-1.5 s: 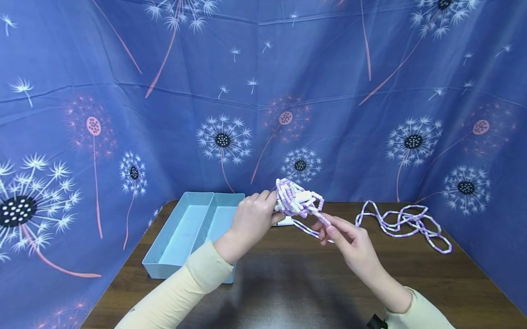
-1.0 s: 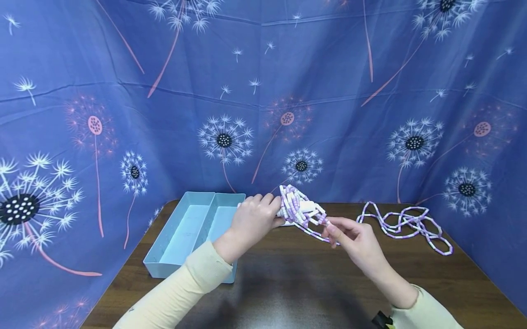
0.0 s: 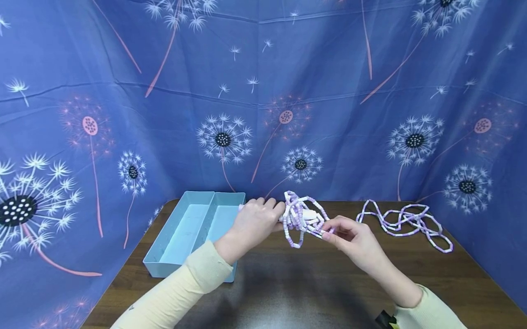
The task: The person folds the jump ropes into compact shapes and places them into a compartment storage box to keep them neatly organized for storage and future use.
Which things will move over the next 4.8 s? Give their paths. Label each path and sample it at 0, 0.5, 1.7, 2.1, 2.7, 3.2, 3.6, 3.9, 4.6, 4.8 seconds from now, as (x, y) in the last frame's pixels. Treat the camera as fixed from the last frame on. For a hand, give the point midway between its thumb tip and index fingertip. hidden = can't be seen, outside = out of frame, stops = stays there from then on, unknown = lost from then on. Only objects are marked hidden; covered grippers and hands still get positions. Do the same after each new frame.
purple and white beaded jump rope: (296, 214) (291, 214) (310, 215) (309, 217) (289, 195) (290, 215) (305, 250) (308, 248) (302, 224) (297, 217)
left hand: (287, 220) (281, 221) (297, 225) (298, 227) (281, 202) (279, 215) (292, 245) (300, 244) (291, 234) (289, 230)
right hand: (330, 235) (349, 222) (305, 230) (308, 239) (302, 249) (318, 248) (325, 230) (326, 225) (329, 224) (334, 230)

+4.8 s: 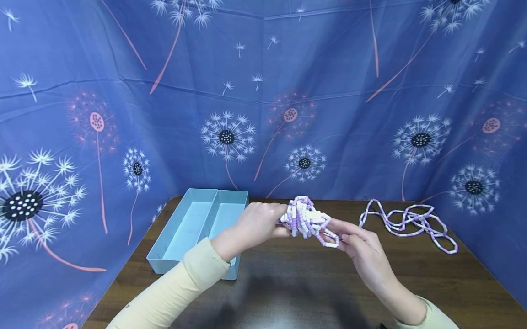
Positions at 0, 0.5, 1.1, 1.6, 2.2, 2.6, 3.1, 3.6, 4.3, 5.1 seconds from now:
purple and white beaded jump rope: (301, 217) (302, 218) (308, 226) (313, 226) (311, 219) (312, 222) (307, 227) (305, 220) (299, 212) (302, 198)
left hand: (293, 229) (291, 231) (297, 240) (302, 241) (301, 235) (300, 239) (292, 241) (290, 236) (287, 226) (291, 212)
right hand: (339, 230) (343, 235) (344, 229) (350, 234) (347, 227) (350, 230) (362, 229) (355, 239) (352, 240) (332, 218)

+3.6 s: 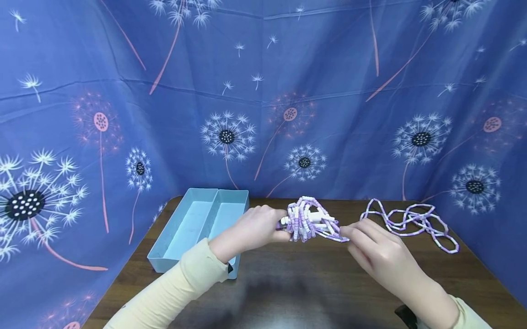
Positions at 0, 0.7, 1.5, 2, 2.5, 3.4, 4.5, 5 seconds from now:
purple and white beaded jump rope: (303, 219) (297, 212) (301, 198) (308, 205) (311, 206) (309, 212) (296, 202) (258, 189)
left hand: (289, 235) (286, 226) (289, 211) (301, 217) (306, 216) (316, 224) (297, 211) (259, 198)
right hand: (353, 239) (350, 240) (331, 217) (320, 207) (325, 207) (317, 212) (305, 209) (286, 222)

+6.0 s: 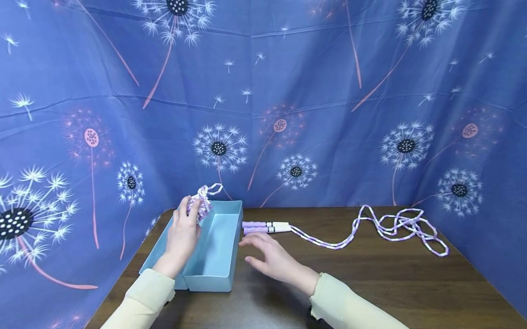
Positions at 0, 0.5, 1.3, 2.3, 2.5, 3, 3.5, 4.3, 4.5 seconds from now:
purple and white beaded jump rope: (200, 206) (188, 214) (185, 224) (189, 229) (189, 230) (180, 237) stops
left hand: (202, 214) (188, 223) (185, 230) (190, 234) (190, 233) (222, 214) (264, 211) (282, 215) (280, 220)
right hand: (247, 254) (237, 270) (231, 279) (232, 279) (233, 279) (250, 258) (280, 238) (300, 229) (301, 230)

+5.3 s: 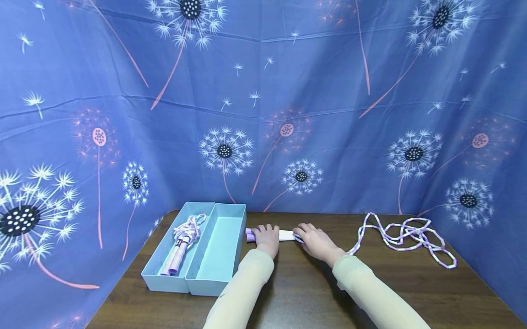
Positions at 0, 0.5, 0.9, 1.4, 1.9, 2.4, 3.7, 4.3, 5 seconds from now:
purple and white beaded jump rope: (317, 240) (318, 245) (318, 242) (318, 237) (317, 234) (321, 223) (323, 219) (321, 220) (308, 251)
left hand: (279, 235) (283, 239) (293, 236) (300, 231) (303, 228) (297, 217) (287, 196) (274, 189) (275, 210)
right hand: (303, 240) (302, 241) (305, 239) (314, 235) (313, 232) (317, 223) (327, 241) (339, 249) (331, 255)

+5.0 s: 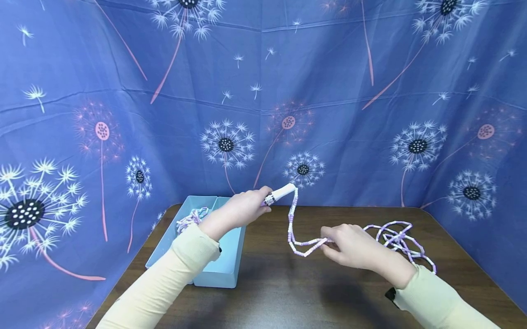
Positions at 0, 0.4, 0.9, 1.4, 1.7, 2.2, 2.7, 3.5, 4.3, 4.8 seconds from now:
purple and white beaded jump rope: (309, 244) (302, 231) (298, 233) (298, 233) (298, 234) (298, 232) (305, 237) (308, 241) (309, 236) (307, 217)
left hand: (276, 204) (281, 220) (286, 236) (290, 246) (291, 246) (286, 242) (286, 242) (293, 230) (293, 221) (292, 209)
right hand: (332, 248) (318, 243) (311, 235) (307, 229) (307, 230) (310, 232) (319, 235) (316, 230) (315, 227) (309, 231)

